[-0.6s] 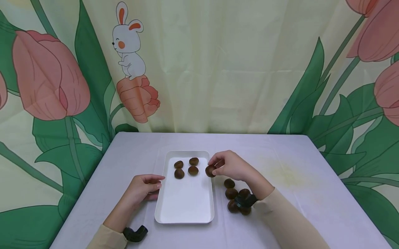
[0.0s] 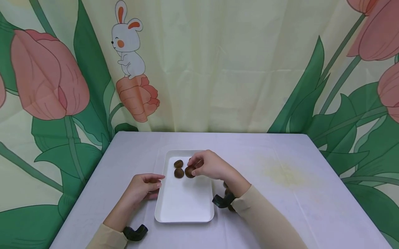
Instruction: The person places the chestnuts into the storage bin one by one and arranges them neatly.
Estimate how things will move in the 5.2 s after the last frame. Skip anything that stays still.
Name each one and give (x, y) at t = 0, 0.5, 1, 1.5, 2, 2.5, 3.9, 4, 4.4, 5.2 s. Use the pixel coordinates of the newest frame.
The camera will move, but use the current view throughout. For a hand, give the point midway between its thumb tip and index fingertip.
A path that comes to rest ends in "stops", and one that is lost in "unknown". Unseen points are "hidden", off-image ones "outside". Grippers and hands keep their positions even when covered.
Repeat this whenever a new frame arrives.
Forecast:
brown chestnut: (190, 172) (180, 175) (180, 180) (179, 183) (179, 184) (179, 183) (179, 179) stops
right hand: (192, 171) (182, 176) (181, 180) (179, 183) (180, 182) (183, 180) (180, 181) (181, 180) (188, 175) (216, 168)

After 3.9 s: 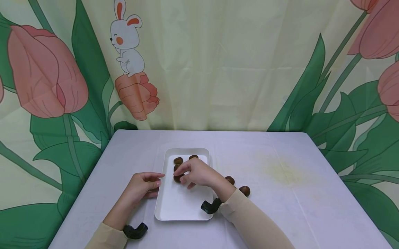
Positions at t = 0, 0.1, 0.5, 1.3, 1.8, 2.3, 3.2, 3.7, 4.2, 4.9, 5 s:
brown chestnut: (229, 181) (229, 181) (229, 181) (229, 181) (229, 181) (229, 181) (228, 181) (222, 177) (211, 176) (195, 171) (194, 170)
right hand: (180, 180) (181, 178) (188, 173) (215, 166) (227, 170) (230, 178) (229, 181) (224, 177) (213, 176) (198, 171) (197, 170)

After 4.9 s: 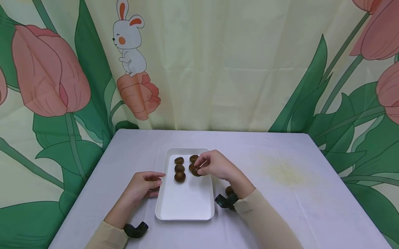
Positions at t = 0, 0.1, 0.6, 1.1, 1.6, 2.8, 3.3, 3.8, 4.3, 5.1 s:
right hand: (199, 171) (198, 170) (195, 175) (194, 178) (195, 178) (196, 177) (197, 177) (196, 175) (198, 171) (217, 168)

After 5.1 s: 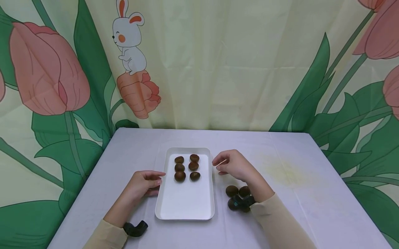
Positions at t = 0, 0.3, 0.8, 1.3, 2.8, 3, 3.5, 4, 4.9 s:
brown chestnut: (244, 192) (244, 192) (244, 192) (244, 192) (245, 189) (243, 187) (237, 182) (227, 180) (198, 180)
right hand: (218, 167) (227, 169) (241, 177) (245, 186) (247, 188) (245, 187) (240, 182) (228, 179) (200, 180)

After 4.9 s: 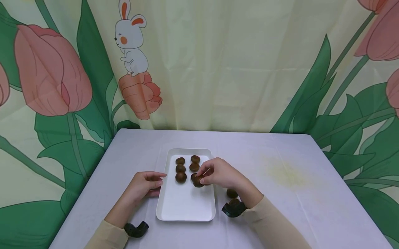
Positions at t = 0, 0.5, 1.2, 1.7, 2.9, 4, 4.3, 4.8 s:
brown chestnut: (199, 181) (190, 183) (182, 188) (181, 191) (181, 190) (180, 187) stops
right hand: (201, 181) (192, 182) (184, 188) (183, 191) (184, 191) (187, 186) (190, 183) (199, 181)

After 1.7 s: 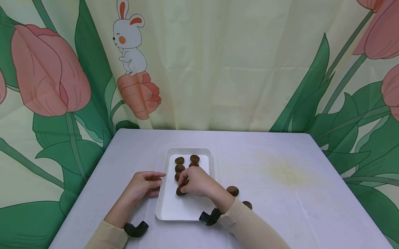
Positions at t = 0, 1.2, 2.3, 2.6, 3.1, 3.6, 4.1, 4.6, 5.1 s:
right hand: (182, 191) (183, 190) (186, 185) (189, 183) (199, 180) (216, 179) (229, 180) (236, 181) (235, 186)

